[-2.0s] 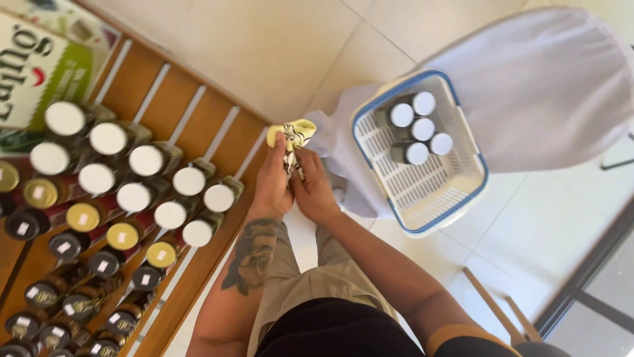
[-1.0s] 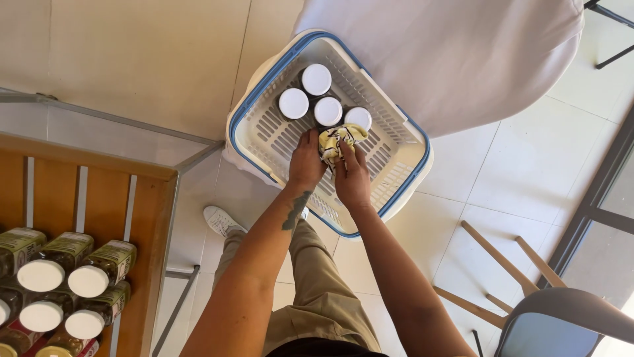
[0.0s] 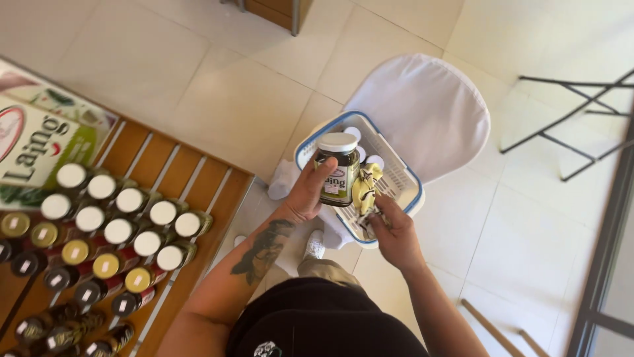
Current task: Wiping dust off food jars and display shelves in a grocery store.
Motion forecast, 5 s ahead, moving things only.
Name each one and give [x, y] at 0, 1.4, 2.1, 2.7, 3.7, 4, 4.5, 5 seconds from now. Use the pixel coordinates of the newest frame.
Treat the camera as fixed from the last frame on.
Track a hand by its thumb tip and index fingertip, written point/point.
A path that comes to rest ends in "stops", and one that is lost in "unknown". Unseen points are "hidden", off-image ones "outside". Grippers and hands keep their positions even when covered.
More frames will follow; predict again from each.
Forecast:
yellow patterned cloth: [366, 188] [219, 231] [119, 179] [91, 136] [98, 133] [100, 126] [135, 180] [261, 154]
white-lidded jar of greens: [336, 170] [165, 204] [137, 200] [109, 154] [116, 144] [117, 142] [119, 156] [119, 156]
left hand: [332, 160]/[343, 145] [166, 223]/[137, 188] [143, 212]/[113, 189] [126, 169]/[75, 157] [99, 181]/[89, 172] [107, 180]/[99, 171] [118, 175]/[144, 167] [255, 161]/[268, 155]
right hand: [372, 217]/[371, 196] [212, 196]/[197, 184] [124, 176]/[125, 165] [100, 156]/[92, 128] [113, 147]/[96, 124] [108, 143]/[102, 121] [137, 188]/[146, 171] [264, 172]/[266, 157]

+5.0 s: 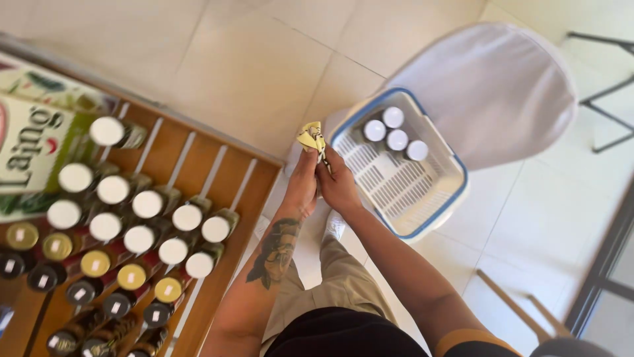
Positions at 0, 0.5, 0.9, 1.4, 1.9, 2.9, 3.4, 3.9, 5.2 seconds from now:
yellow patterned cloth: [313, 140] [406, 153] [408, 152] [419, 156] [431, 146] [328, 206] [225, 188] [161, 139] [164, 126]
white-lidded jar of greens: [371, 132] [371, 132] [371, 132] [387, 138] [415, 164] [276, 214] [210, 200] [153, 154] [163, 137]
left hand: [309, 150]/[318, 140] [387, 159]/[382, 153] [382, 159]/[370, 133] [386, 153]/[376, 130] [421, 181]/[412, 151] [299, 231]/[256, 194] [238, 212]/[191, 185] [173, 174]/[137, 138] [130, 126]/[104, 112]
right hand: [319, 163]/[318, 144] [407, 162]/[407, 151] [410, 158]/[408, 148] [422, 162]/[417, 154] [423, 161]/[435, 139] [326, 189]/[312, 184] [220, 230]/[205, 169] [166, 172]/[140, 126] [173, 153]/[149, 115]

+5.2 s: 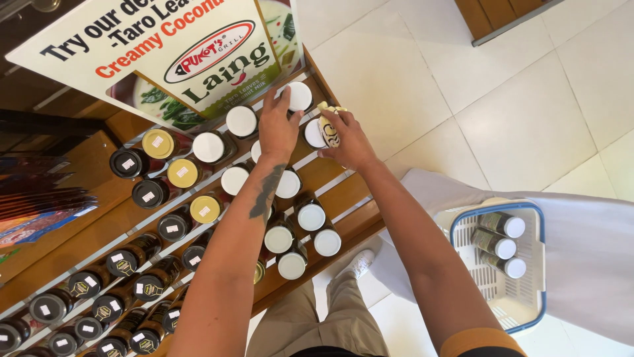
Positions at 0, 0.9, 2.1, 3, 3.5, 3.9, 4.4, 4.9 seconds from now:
yellow patterned cloth: [330, 129] [454, 234] [500, 261] [556, 290] [544, 296] [514, 307] [544, 275] [436, 208]
white-lidded jar of greens: [316, 134] [327, 154] stops
white-lidded jar of greens: [496, 245] [496, 245] [503, 267] [532, 288] [541, 282] [562, 290] [528, 269] [424, 218]
left hand: [301, 113]/[288, 88] [445, 237]/[444, 220] [476, 276]/[472, 252] [521, 305]/[521, 270] [537, 297]/[527, 265] [554, 302]/[540, 266] [501, 278]/[497, 238] [421, 227]/[409, 190]
right hand: [321, 155]/[324, 112] [467, 253]/[457, 232] [483, 271]/[513, 255] [555, 291]/[558, 282] [554, 299]/[554, 281] [542, 295]/[525, 280] [522, 285]/[539, 247] [415, 232]/[427, 190]

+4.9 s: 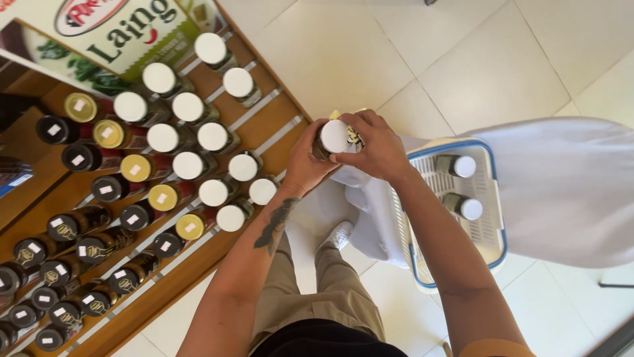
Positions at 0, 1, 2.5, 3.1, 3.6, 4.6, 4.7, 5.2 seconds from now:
yellow patterned cloth: [353, 134] [297, 111] [305, 126] [388, 154] [482, 213] [483, 218] [487, 222] [538, 238]
white-lidded jar of greens: [331, 139] [281, 120] [272, 119] [292, 128] stops
white-lidded jar of greens: [464, 206] [464, 206] [464, 206] [464, 206] [464, 206] [473, 214] [474, 217] [489, 224]
left hand: [344, 159]/[328, 120] [282, 138]/[284, 115] [269, 130]/[254, 120] [399, 170]/[388, 153] [468, 224]/[457, 208] [462, 226]/[448, 208] [463, 234]/[460, 205] [493, 246]/[497, 211]
right hand: [334, 160]/[344, 118] [287, 138]/[287, 99] [299, 132]/[309, 103] [389, 175]/[392, 157] [475, 229]/[486, 212] [472, 221]/[490, 207] [476, 224]/[495, 211] [522, 242]/[541, 217]

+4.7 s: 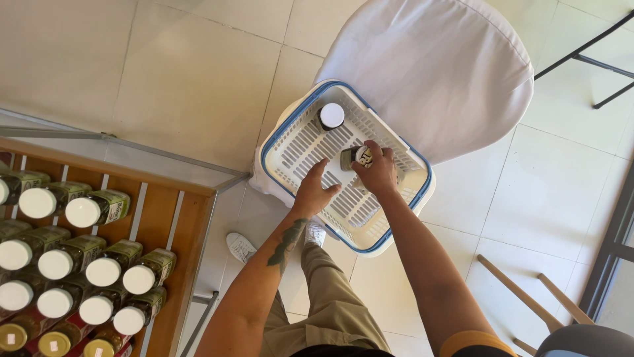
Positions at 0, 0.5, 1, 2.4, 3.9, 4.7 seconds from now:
yellow patterned cloth: [365, 157] [359, 174] [346, 169] [137, 195] [172, 193] [238, 176]
white-lidded jar of greens: [354, 159] [330, 177] [316, 177] [116, 210] [146, 197] [134, 205]
left hand: [340, 187]/[325, 159] [338, 199]/[328, 160] [327, 199]/[311, 159] [163, 217]/[142, 201] [155, 210]/[146, 193] [239, 192]/[245, 171]
right hand: [355, 166]/[367, 142] [340, 190]/[355, 149] [343, 170]/[350, 153] [136, 222]/[121, 186] [167, 203]/[161, 174] [246, 196]/[251, 176]

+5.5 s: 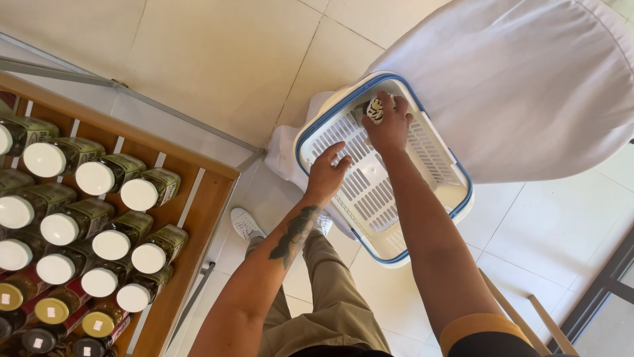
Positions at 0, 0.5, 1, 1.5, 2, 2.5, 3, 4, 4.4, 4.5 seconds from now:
yellow patterned cloth: [375, 109] [391, 152] [391, 169] [365, 176] [262, 198] [195, 200] [188, 177] [199, 181] stops
white-lidded jar of greens: [367, 112] [375, 157] [365, 175] [328, 171] [232, 184] [178, 197] [198, 181] [194, 180] [189, 179] [188, 180]
left hand: [352, 158]/[344, 144] [374, 187]/[364, 136] [381, 195]/[368, 149] [345, 201]/[325, 150] [260, 200]/[221, 164] [207, 205]/[160, 180] [206, 200]/[186, 183] stops
right hand: [363, 119]/[379, 92] [378, 162]/[392, 132] [382, 193]/[380, 167] [365, 146]/[348, 144] [240, 208]/[244, 159] [172, 225]/[170, 172] [191, 205]/[174, 168] [203, 204]/[178, 160] [213, 192]/[184, 163] [213, 193]/[182, 165]

